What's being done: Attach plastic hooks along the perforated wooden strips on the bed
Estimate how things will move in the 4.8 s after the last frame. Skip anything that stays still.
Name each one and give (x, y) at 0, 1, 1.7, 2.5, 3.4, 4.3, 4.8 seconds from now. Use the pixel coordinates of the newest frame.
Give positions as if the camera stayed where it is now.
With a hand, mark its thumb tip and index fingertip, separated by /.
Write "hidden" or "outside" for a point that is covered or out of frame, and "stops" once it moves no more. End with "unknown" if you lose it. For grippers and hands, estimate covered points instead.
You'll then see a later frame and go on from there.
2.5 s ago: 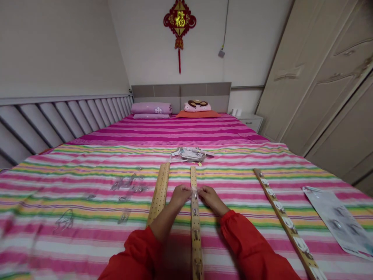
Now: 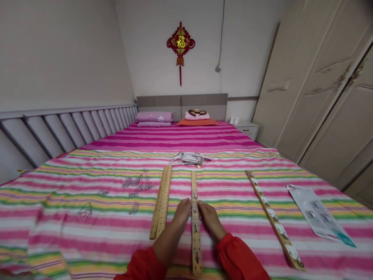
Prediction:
perforated wooden strip: (196, 217) (200, 226) stops
clear plastic adhesive hook: (195, 205) (199, 216) stops
clear plastic adhesive hook: (134, 208) (133, 210) (138, 207) (198, 237) (195, 242) (198, 240) (200, 228)
right hand: (199, 199)/(200, 213) (207, 225)/(204, 231) (212, 226)/(210, 232) (208, 231)/(201, 227) (210, 234)/(204, 234) (213, 233)/(208, 228) (206, 236)/(206, 238)

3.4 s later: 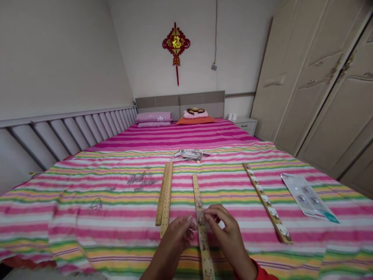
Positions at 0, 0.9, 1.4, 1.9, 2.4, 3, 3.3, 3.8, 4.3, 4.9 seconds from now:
clear plastic adhesive hook: (195, 222) (198, 220) (200, 210) (200, 199) (198, 188) (197, 191) stops
left hand: (193, 215)/(192, 226) (192, 218)/(190, 219) (198, 218)/(195, 216) (193, 197)/(193, 198) (197, 186)/(195, 189) (195, 188)/(194, 190) (195, 189)/(194, 191) (195, 190)/(194, 192) (197, 188)/(195, 191) (135, 190)/(135, 188)
right hand: (207, 214)/(203, 215) (209, 212)/(206, 209) (204, 215)/(205, 218) (204, 196)/(207, 202) (200, 187)/(203, 192) stops

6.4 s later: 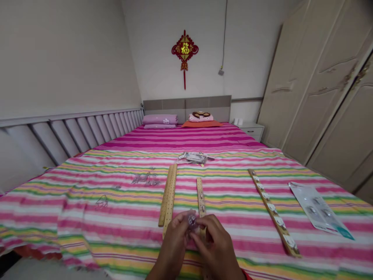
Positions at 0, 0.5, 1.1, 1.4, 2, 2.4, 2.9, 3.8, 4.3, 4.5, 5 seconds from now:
clear plastic adhesive hook: (192, 221) (198, 220) (202, 219) (203, 217) (196, 215) (195, 217) (201, 220) (205, 228) (203, 196) (201, 183) (200, 182)
left hand: (195, 214)/(195, 212) (200, 218)/(198, 214) (196, 215)/(193, 212) (198, 219)/(192, 211) (196, 215)/(197, 218) (192, 212)/(191, 217) (191, 211)/(195, 219) (203, 224)/(202, 227) (202, 191)/(200, 194) (202, 182)/(199, 184) (199, 180)/(197, 181)
right hand: (195, 231)/(195, 225) (206, 230)/(200, 226) (207, 219)/(208, 223) (206, 218)/(207, 222) (205, 228)/(198, 225) (209, 229)/(204, 218) (211, 227)/(205, 225) (208, 217)/(208, 215) (206, 193)/(206, 197) (204, 183)/(204, 186) (202, 179)/(203, 182)

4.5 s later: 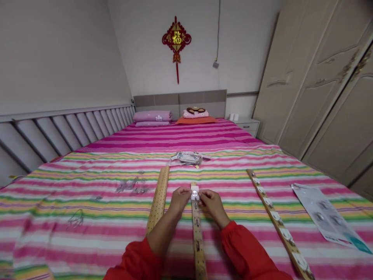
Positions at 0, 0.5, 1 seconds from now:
right hand: (197, 192)/(198, 195) (196, 185)/(197, 188) (197, 187)/(198, 190)

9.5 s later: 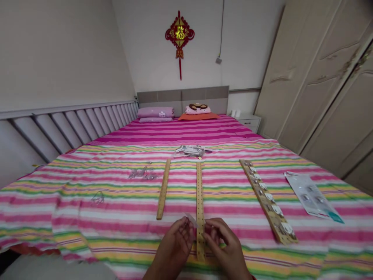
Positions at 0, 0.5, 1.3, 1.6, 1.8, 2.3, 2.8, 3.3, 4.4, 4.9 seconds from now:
clear plastic adhesive hook: (191, 221) (206, 234) (203, 237) (202, 238) (202, 238) (202, 238) (201, 240) (202, 241) hidden hidden
left hand: (186, 219)/(185, 217) (204, 237)/(205, 241) (197, 231)/(196, 241) (200, 231)/(198, 241) (201, 231)/(199, 240) (201, 232)/(198, 241) (202, 230)/(200, 242) (202, 224)/(198, 238) (143, 183)/(143, 183) unknown
right hand: (204, 233)/(204, 223) (215, 236)/(213, 236) (205, 229)/(209, 235) (205, 228)/(208, 233) (205, 228)/(207, 233) (205, 229)/(210, 234) (205, 229)/(206, 239) (201, 242)/(203, 246) (213, 210)/(214, 211) unknown

